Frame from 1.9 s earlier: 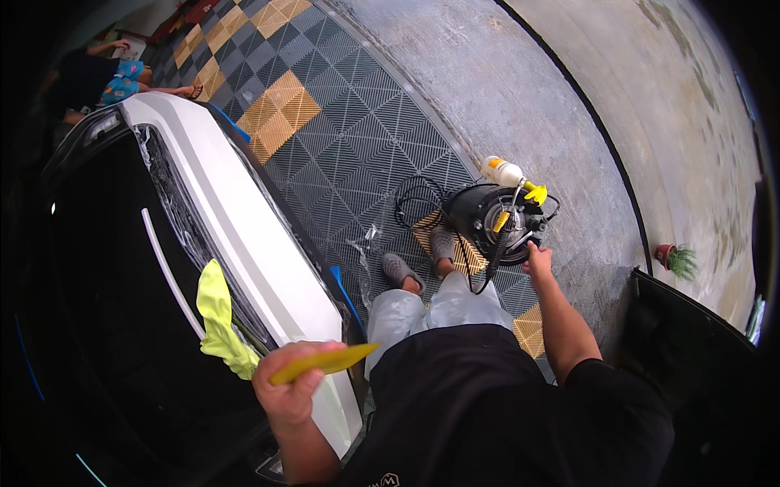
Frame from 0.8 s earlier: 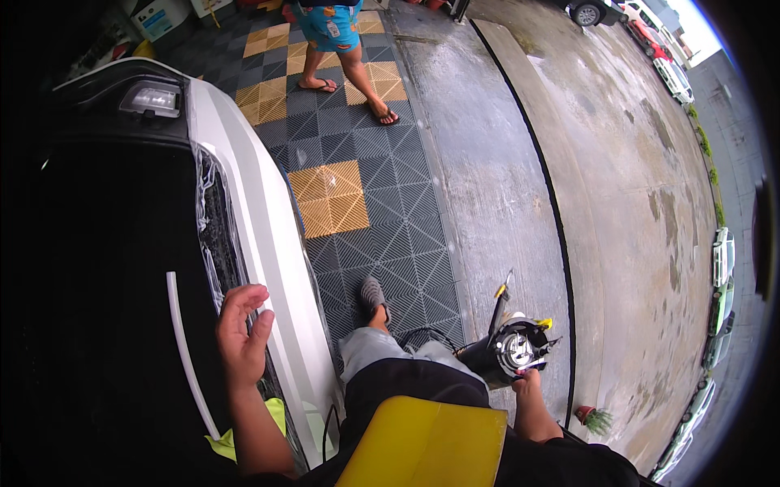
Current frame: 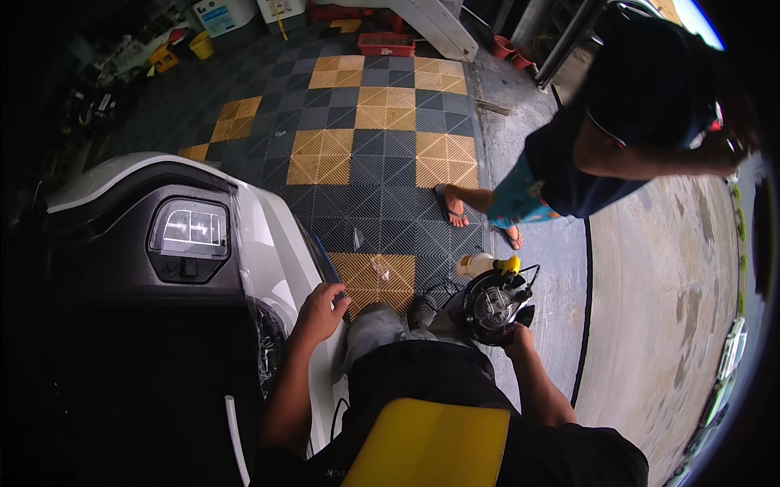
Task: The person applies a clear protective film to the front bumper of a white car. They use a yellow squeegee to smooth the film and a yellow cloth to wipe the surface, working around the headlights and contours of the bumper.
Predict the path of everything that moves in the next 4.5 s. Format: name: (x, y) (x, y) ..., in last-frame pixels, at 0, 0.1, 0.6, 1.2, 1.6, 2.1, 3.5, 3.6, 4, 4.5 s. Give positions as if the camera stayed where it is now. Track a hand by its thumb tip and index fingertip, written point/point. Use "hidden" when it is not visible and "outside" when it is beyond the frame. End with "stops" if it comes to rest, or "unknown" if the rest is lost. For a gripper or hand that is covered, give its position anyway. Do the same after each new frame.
black pressure sprayer tank with attached spray bottle: (494, 304) (484, 278) (409, 144) (355, 105) (369, 108) (368, 90) hidden hidden (367, 97) (367, 97)
yellow-handled spray wand with hose: hidden hidden hidden hidden (547, 310) (547, 310) (595, 298) (609, 268) (564, 257) (484, 239)
left hand: (347, 300)/(342, 287) (336, 283)/(330, 272) (341, 223)/(338, 226) (425, 232)/(430, 240) (523, 179)/(526, 186) (541, 193)/(540, 196) (543, 182)/(538, 181) (568, 205)/(550, 205) (517, 246)/(508, 237) (470, 210)/(471, 203)
right hand: (513, 323)/(511, 325) (508, 291)/(505, 293) (435, 146)/(435, 146) (369, 92)/(369, 91) (376, 89)/(375, 93) (378, 113)/(372, 110) (554, 244)/(549, 246) (573, 243)/(570, 249) (526, 104)/(517, 109) (431, 4)/(427, 3)

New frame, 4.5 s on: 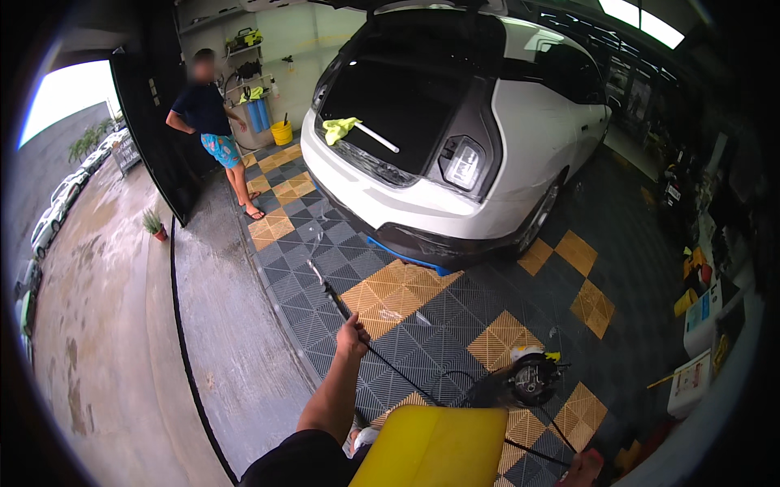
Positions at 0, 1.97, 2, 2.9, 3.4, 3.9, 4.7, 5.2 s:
yellow-handled spray wand with hose: (330, 291) (652, 236) (650, 231) (614, 146) (595, 160) (596, 179) (595, 187) (600, 186)
clear protective film: (469, 234) (469, 234) (469, 234) (500, 231) (506, 254) (503, 244) (497, 267) (537, 255)
left hand: (352, 312)/(356, 320) (580, 238)/(583, 241) (578, 235)/(581, 238) (532, 181)/(530, 183) (557, 227)/(554, 232) (569, 254)/(567, 255) (592, 280)/(590, 280) (602, 241)/(599, 240)
right hand: (579, 456)/(584, 457) (645, 264)/(632, 257) (643, 261)/(631, 253) (617, 167)/(604, 163) (597, 169)/(585, 171) (598, 184)/(586, 183) (598, 190)/(584, 188) (604, 190)/(589, 185)

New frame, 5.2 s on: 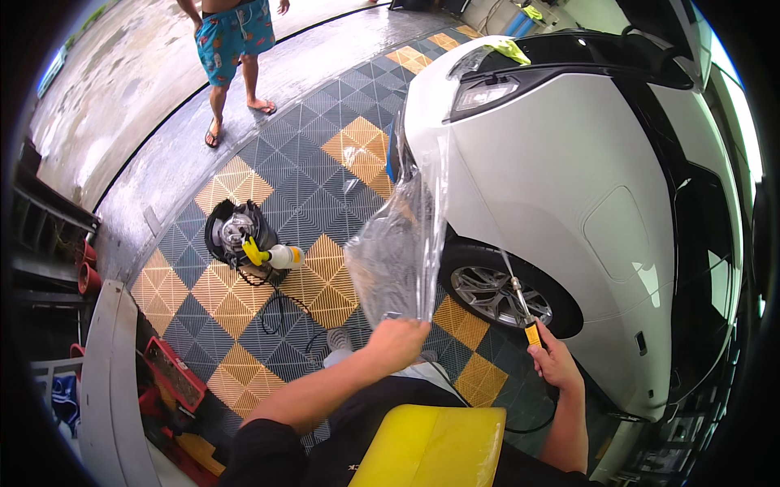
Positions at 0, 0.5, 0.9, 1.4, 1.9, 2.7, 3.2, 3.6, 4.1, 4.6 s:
yellow-handled spray wand with hose: (533, 332) (528, 328) (517, 337) (532, 370) (511, 360) hidden hidden hidden hidden hidden
clear protective film: (402, 241) (384, 209) (355, 172) (382, 229) (451, 249) (481, 236) (470, 220) (453, 229) (392, 226) (379, 226)
left hand: (417, 338)/(419, 332) (320, 281)/(318, 282) (281, 166)/(274, 170) (353, 315)/(355, 309) (439, 336)/(437, 327) (521, 314)/(519, 306) (441, 254)/(440, 263) (396, 274)/(400, 281) (315, 237)/(311, 247) (283, 214)/(281, 226)
right hand: (530, 350)/(535, 320) (528, 345)/(531, 312) (516, 355)/(522, 325) (533, 386)/(538, 353) (510, 372)/(515, 349) (519, 284)/(518, 284) (538, 309)/(534, 317) (503, 327)/(502, 335) (400, 340)/(393, 343) (386, 328)/(376, 332)

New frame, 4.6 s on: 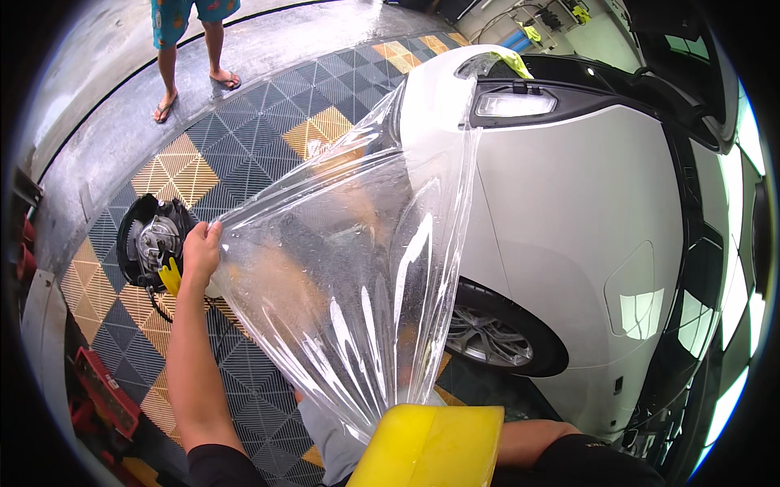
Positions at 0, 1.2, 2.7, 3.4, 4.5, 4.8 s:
yellow squeegee: (429, 446) (429, 446) (429, 446) (405, 153) (430, 130) (473, 309)
clear protective film: (360, 268) (464, 255) (469, 246) (458, 237) stops
left hand: (218, 224)/(214, 239) (412, 287)/(410, 295) (543, 343)/(534, 319) (539, 343)/(536, 313) (432, 372)/(427, 369) (396, 369)/(393, 366)
right hand: (395, 461)/(374, 460) (551, 334)/(553, 346) (550, 330)/(553, 340) (422, 155)/(407, 135) (439, 135)/(440, 130) (481, 313)/(479, 300)

